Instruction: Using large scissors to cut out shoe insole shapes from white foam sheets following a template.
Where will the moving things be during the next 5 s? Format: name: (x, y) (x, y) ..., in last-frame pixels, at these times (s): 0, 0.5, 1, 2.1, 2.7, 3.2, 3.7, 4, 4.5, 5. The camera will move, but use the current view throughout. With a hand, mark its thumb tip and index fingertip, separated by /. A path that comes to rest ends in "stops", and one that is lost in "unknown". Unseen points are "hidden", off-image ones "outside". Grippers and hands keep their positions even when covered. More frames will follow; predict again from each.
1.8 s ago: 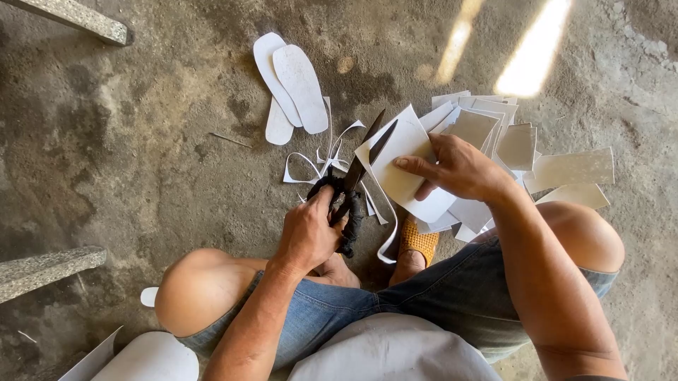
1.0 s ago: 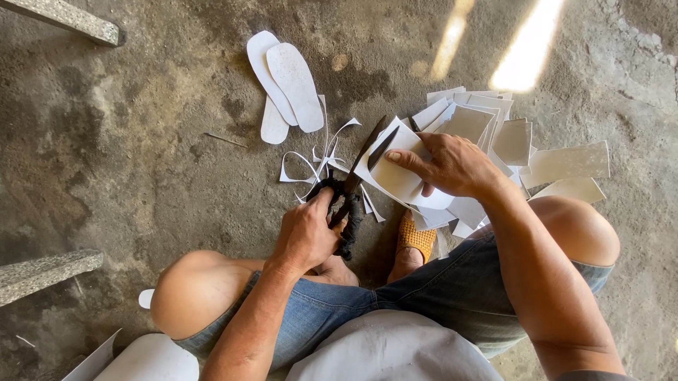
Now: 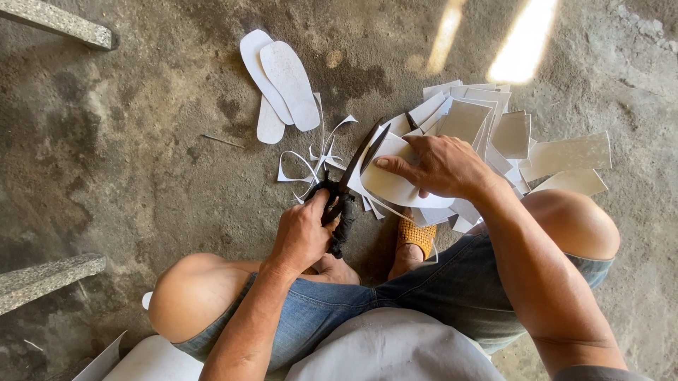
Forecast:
large scissors with black wrapped handles: (344, 184) (341, 185) (321, 174) (334, 160) (338, 158) (340, 162) (344, 165) (345, 167) (343, 174) (342, 179)
white foam insole piece: (394, 169) (390, 170) (395, 102) (455, 111) (469, 89) (464, 86) (465, 82) (461, 86) (447, 95) (434, 102)
left hand: (337, 222)/(331, 199) (335, 223)/(329, 202) (332, 209)/(336, 188) (343, 196)/(335, 184) (338, 204)/(333, 185) (340, 206)/(333, 186) (338, 210)/(333, 193) (341, 213)/(333, 187) (338, 213)/(332, 194) (340, 213)/(334, 192)
right hand: (379, 162)/(402, 158) (370, 168)/(398, 148) (351, 165)/(342, 150) (381, 135)/(373, 126) (391, 130)/(385, 121) (385, 138)/(379, 130) (391, 139)/(387, 127) (389, 140)/(385, 130) (392, 154)/(387, 143) (386, 164)/(379, 151)

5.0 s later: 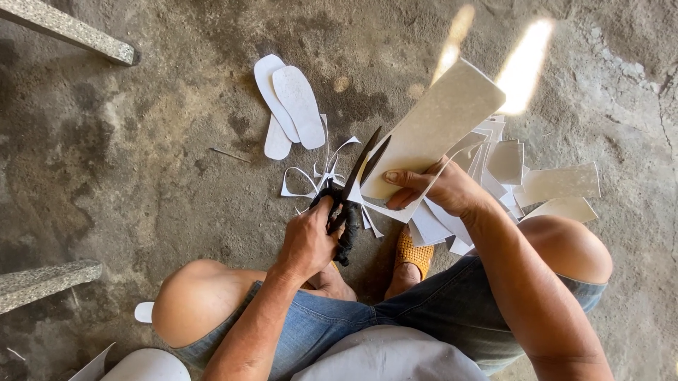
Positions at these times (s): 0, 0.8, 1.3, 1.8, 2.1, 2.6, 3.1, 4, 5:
white foam insole piece: (434, 127) (424, 114) (421, 113) (410, 118) (404, 125) (409, 134) (404, 130) (396, 138) (384, 150)
right hand: (388, 181)/(382, 169) (415, 132)/(394, 138) (409, 140)/(389, 141) (398, 146)/(378, 148) (389, 154)/(370, 156) (414, 133)/(394, 139) (404, 144)/(381, 145) (396, 157)/(374, 159) (388, 152)/(371, 156)

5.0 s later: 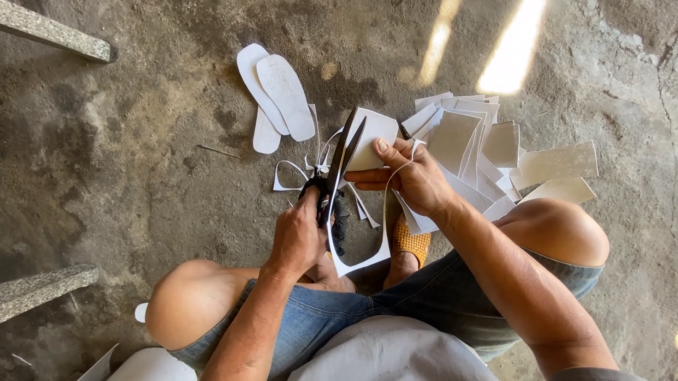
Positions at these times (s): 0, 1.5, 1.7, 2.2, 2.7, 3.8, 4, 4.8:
large scissors with black wrapped handles: (332, 182) (333, 186) (335, 184) (336, 185) (338, 187) (342, 191) stops
white foam insole piece: (371, 140) (367, 153) (365, 157) (376, 158) (383, 158) (392, 161) (390, 165) (391, 172)
right hand: (375, 143)/(358, 147) (370, 153)/(359, 163) (363, 158)/(356, 168) (387, 155)/(380, 165) (386, 154)/(389, 161) (391, 160)/(398, 155) (388, 168)/(395, 160) (387, 179)/(394, 170)

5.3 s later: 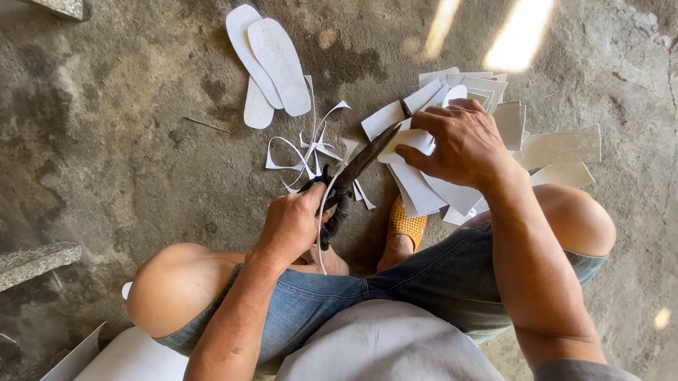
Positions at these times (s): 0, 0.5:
large scissors with black wrapped handles: (343, 181) (317, 162)
white foam insole piece: (408, 143) (407, 126)
left hand: (322, 212)/(324, 194) (303, 204)/(294, 183)
right hand: (401, 150)/(413, 136) (426, 91)/(419, 106)

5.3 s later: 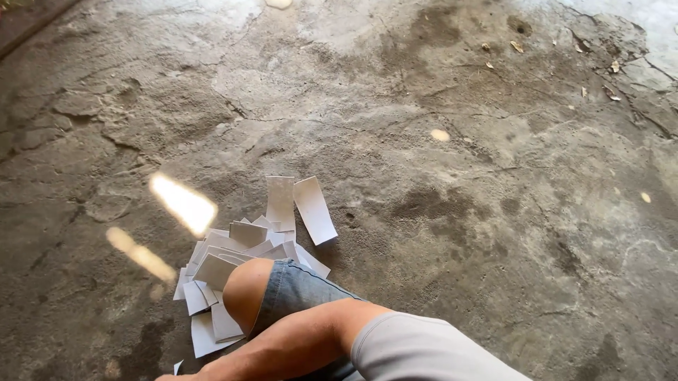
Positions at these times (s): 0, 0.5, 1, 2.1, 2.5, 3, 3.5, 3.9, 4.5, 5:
long flared white foam sheet: hidden hidden hidden (153, 319) (149, 336) (149, 339) (149, 337) (168, 322) (173, 333) (159, 333)
right hand: outside outside outside (145, 352)/(141, 363) (137, 372)/outside (141, 375)/outside (145, 373)/outside outside outside outside

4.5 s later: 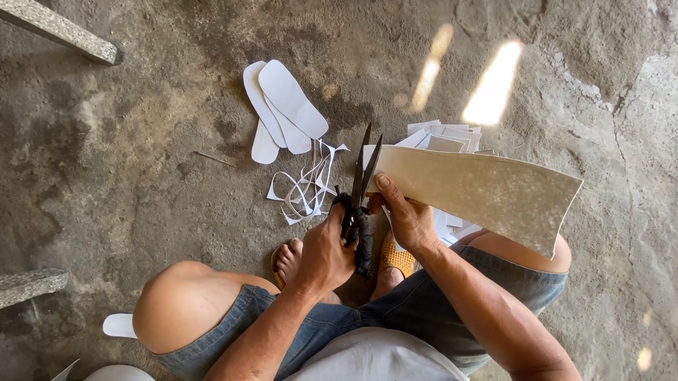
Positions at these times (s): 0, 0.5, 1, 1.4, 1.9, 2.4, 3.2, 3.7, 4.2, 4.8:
long flared white foam sheet: (475, 190) (480, 180) (487, 158) (495, 142) (490, 95) (472, 99) (446, 107) (434, 110) (453, 116) (430, 125)
left hand: (360, 236)/(353, 214) (356, 237)/(351, 220) (354, 237)/(348, 217) (355, 237)/(350, 220) (356, 243)/(351, 227) (355, 242)/(349, 226) (355, 244)/(347, 228) (343, 239)/(341, 217) (346, 242)/(341, 225) (345, 244)/(338, 224)
right hand: (376, 170)/(364, 191) (376, 174)/(370, 190) (385, 180)/(380, 182) (397, 162)/(385, 168) (414, 156)/(403, 159) (399, 165)/(391, 172) (391, 168)/(381, 183) (419, 154)/(416, 151) (453, 135)/(412, 146) (435, 147)/(406, 151)

